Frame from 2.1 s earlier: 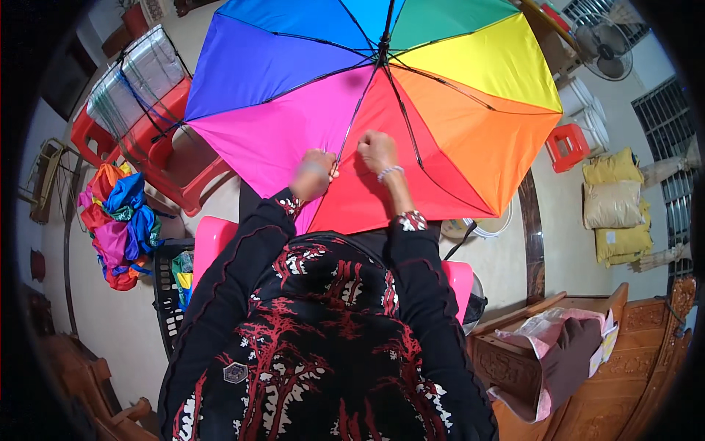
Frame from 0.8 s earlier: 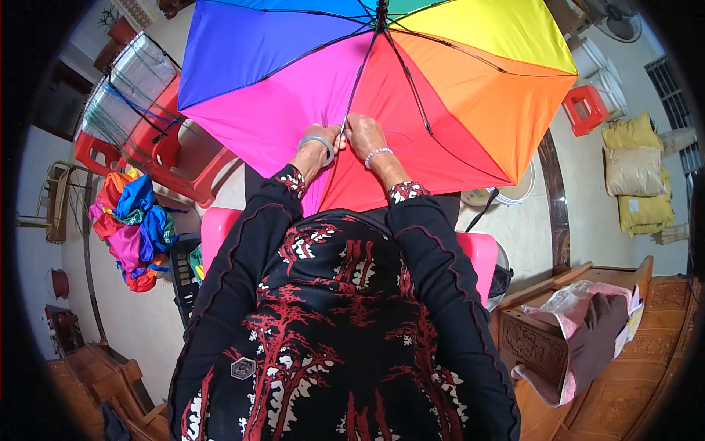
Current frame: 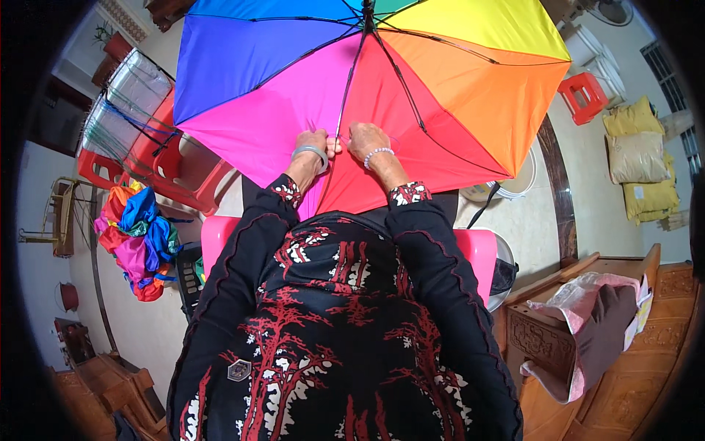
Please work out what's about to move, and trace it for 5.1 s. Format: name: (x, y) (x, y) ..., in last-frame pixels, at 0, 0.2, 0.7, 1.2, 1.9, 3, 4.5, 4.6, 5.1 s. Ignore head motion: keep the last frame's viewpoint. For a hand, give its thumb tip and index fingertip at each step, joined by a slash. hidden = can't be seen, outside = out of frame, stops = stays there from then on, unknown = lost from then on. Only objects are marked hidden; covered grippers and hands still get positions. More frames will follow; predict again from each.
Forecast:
small blue thread snips: (312, 128) (314, 128) (320, 126) (318, 125) (319, 126) (330, 128) (336, 126) (330, 122) (314, 119)
sewing needle with thread: (347, 136) (345, 136) (344, 132) (342, 132) (344, 131) (455, 38) (413, 33) (393, 70) (339, 125)
left hand: (323, 130)/(324, 134) (326, 130)/(326, 134) (331, 128)/(332, 134) (334, 128)/(337, 135) (336, 129)/(338, 138) (341, 134)/(336, 137) (343, 135)/(335, 130) (337, 128)/(331, 126) (330, 118)/(329, 122)
right hand: (353, 140)/(356, 133) (350, 142)/(355, 135) (349, 139)/(354, 133) (347, 130)/(350, 129) (352, 130)/(353, 135) (458, 40)/(455, 44) (439, 18)/(432, 18) (398, 74)/(396, 74) (344, 140)/(344, 131)

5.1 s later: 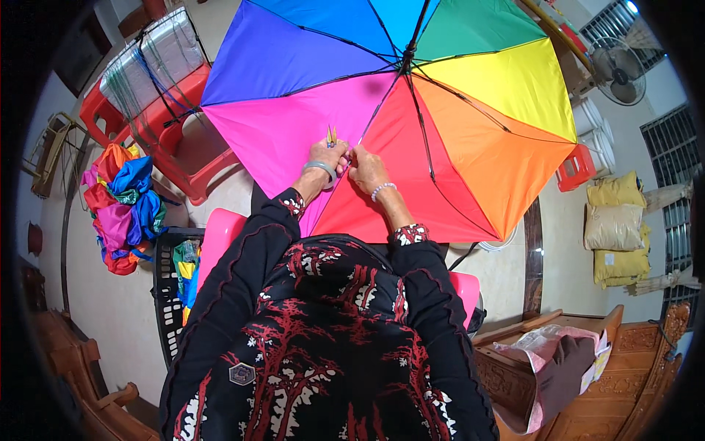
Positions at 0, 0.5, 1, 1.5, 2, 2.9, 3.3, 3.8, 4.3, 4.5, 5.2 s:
small blue thread snips: (332, 140) (343, 146) (358, 160) (334, 140) (337, 141) (334, 144) (340, 149) (351, 154) (334, 139) (333, 139) (344, 148)
sewing needle with thread: (352, 152) (369, 137) (507, 124) (401, 143) (353, 152) (348, 156) (380, 144) (475, 134) (352, 153) (350, 155) (415, 144)
left hand: (347, 143)/(345, 146) (353, 153)/(351, 156) (362, 166)/(358, 166) (351, 147)/(349, 151) (352, 144)/(349, 148) (344, 149)/(342, 155) (346, 153)/(341, 159) (357, 157)/(352, 160) (349, 144)/(346, 147) (348, 145)/(346, 149) (347, 153)/(341, 154)
right hand: (354, 168)/(356, 158) (377, 132)/(376, 131) (525, 116)/(524, 111) (408, 146)/(406, 143) (352, 168)/(355, 160) (350, 167)/(350, 161) (388, 141)/(385, 142) (493, 130)/(493, 128) (349, 163)/(352, 160) (345, 160)/(347, 159) (428, 134)/(429, 133)

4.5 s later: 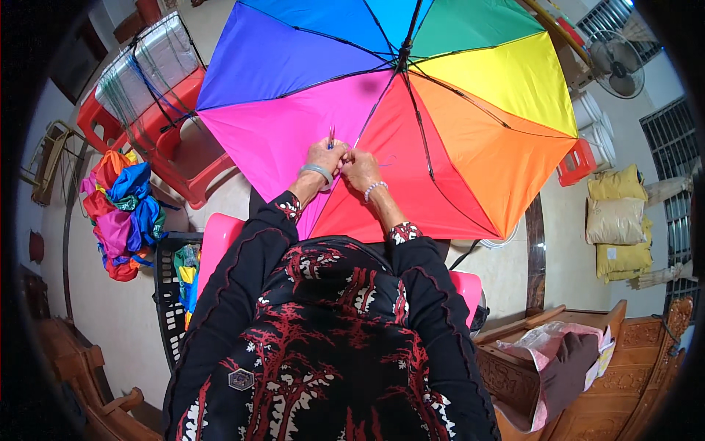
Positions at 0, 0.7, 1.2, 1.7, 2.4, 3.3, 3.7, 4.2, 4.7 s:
small blue thread snips: (331, 140) (343, 148) (338, 148) (345, 150) (354, 155) (330, 141) (344, 150) (353, 154) (331, 138)
sewing needle with thread: (348, 155) (414, 142) (361, 155) (372, 155) (402, 144) (347, 154) (399, 132) (478, 107) (347, 155)
left hand: (346, 146)/(344, 149) (346, 153)/(339, 154) (342, 156)/(337, 157) (346, 160)/(339, 157) (358, 159)/(352, 152) (345, 144)/(341, 150) (351, 154)/(347, 159) (360, 160)/(356, 162) (346, 141)/(344, 146)
right hand: (344, 161)/(346, 160) (426, 132)/(428, 131) (368, 154)/(370, 151) (375, 161)/(381, 160) (405, 143)/(408, 148) (350, 164)/(350, 160) (405, 125)/(403, 122) (491, 100)/(492, 97) (352, 165)/(354, 160)

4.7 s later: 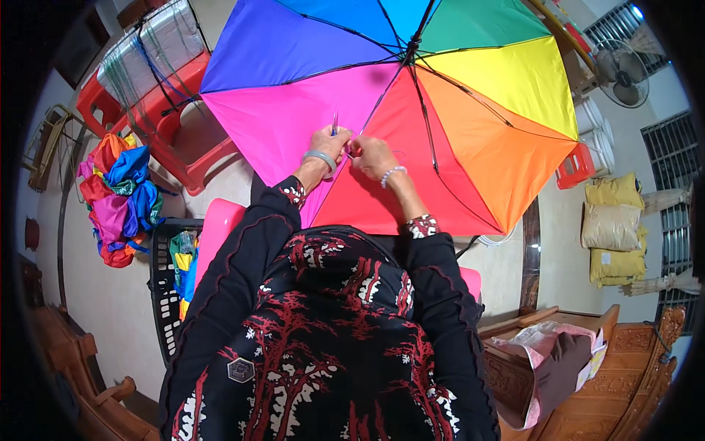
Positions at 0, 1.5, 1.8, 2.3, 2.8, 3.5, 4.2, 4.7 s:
small blue thread snips: (335, 128) (350, 143) (357, 147) (362, 150) (336, 129) (351, 146) (348, 155) (346, 154)
sewing needle with thread: (350, 146) (471, 127) (473, 135) (505, 149) (379, 130) (357, 149) stops
left hand: (350, 131)/(347, 136) (351, 149)/(347, 149) (350, 151)/(346, 147) (357, 154)/(352, 150) (345, 129)/(344, 134) (349, 152)/(341, 145) (335, 155)/(334, 154) (337, 154)/(334, 156)
right hand: (355, 155)/(357, 150) (497, 126)/(497, 125) (499, 136)/(498, 134) (531, 152)/(529, 151) (380, 135)/(382, 134) (358, 153)/(362, 152) stops

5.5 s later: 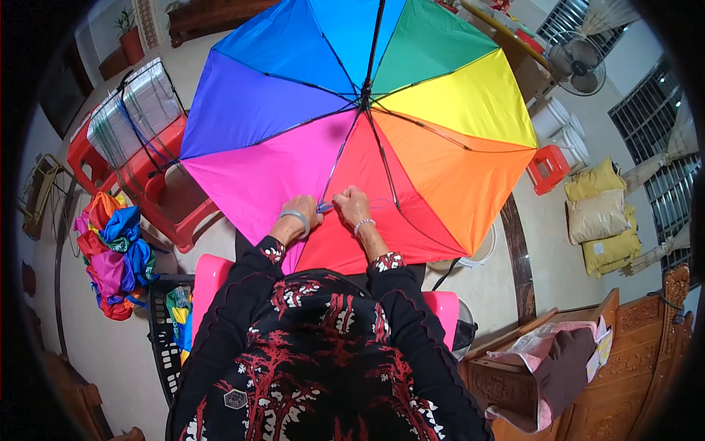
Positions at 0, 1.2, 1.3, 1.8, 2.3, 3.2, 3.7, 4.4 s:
small blue thread snips: (324, 207) (314, 200) (302, 189) (254, 151) (298, 168) (318, 189) (309, 171) (298, 161)
sewing needle with thread: (337, 198) (338, 190) (344, 184) (368, 202) (557, 173) (489, 171) (284, 252) (285, 255)
left hand: (315, 216)/(309, 213) (299, 210)/(299, 203) (286, 203)/(287, 194) (246, 155)/(243, 155) (287, 172)/(282, 171) (312, 197)/(303, 194) (298, 179)/(295, 180) (282, 169)/(282, 166)
right hand: (338, 195)/(342, 199) (344, 195)/(346, 194) (353, 192)/(354, 190) (377, 205)/(381, 207) (570, 163)/(570, 160) (490, 170)/(494, 171) (298, 263)/(296, 260) (295, 271)/(295, 267)

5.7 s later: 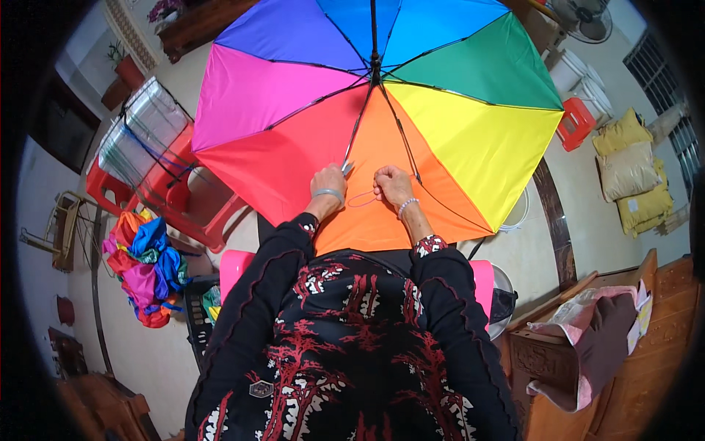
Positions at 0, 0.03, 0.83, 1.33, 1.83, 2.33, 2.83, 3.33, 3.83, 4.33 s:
small blue thread snips: (346, 169) (344, 168) (343, 177) (330, 171) (326, 172) (325, 170) (325, 172) (327, 171) (318, 170) (316, 169)
sewing needle with thread: (374, 183) (375, 183) (441, 95) (364, 162) (355, 166) (347, 173) (344, 176) (345, 175) (350, 182) (348, 182)
left hand: (342, 179)/(332, 175) (342, 180)/(332, 176) (345, 184)/(339, 184) (338, 178)/(342, 186) (335, 176)/(339, 183) (336, 175)/(338, 182) (339, 176)/(341, 182) (338, 177)/(341, 183) (329, 175)/(333, 179) (328, 174)/(332, 179)
right hand: (377, 176)/(376, 175) (378, 177)/(377, 176) (457, 78)/(453, 81) (370, 164)/(370, 166) (357, 173)/(360, 170) (352, 184)/(354, 179) (347, 177)/(350, 179) (348, 177)/(350, 177) (355, 177)/(352, 183) (355, 178)/(351, 183)

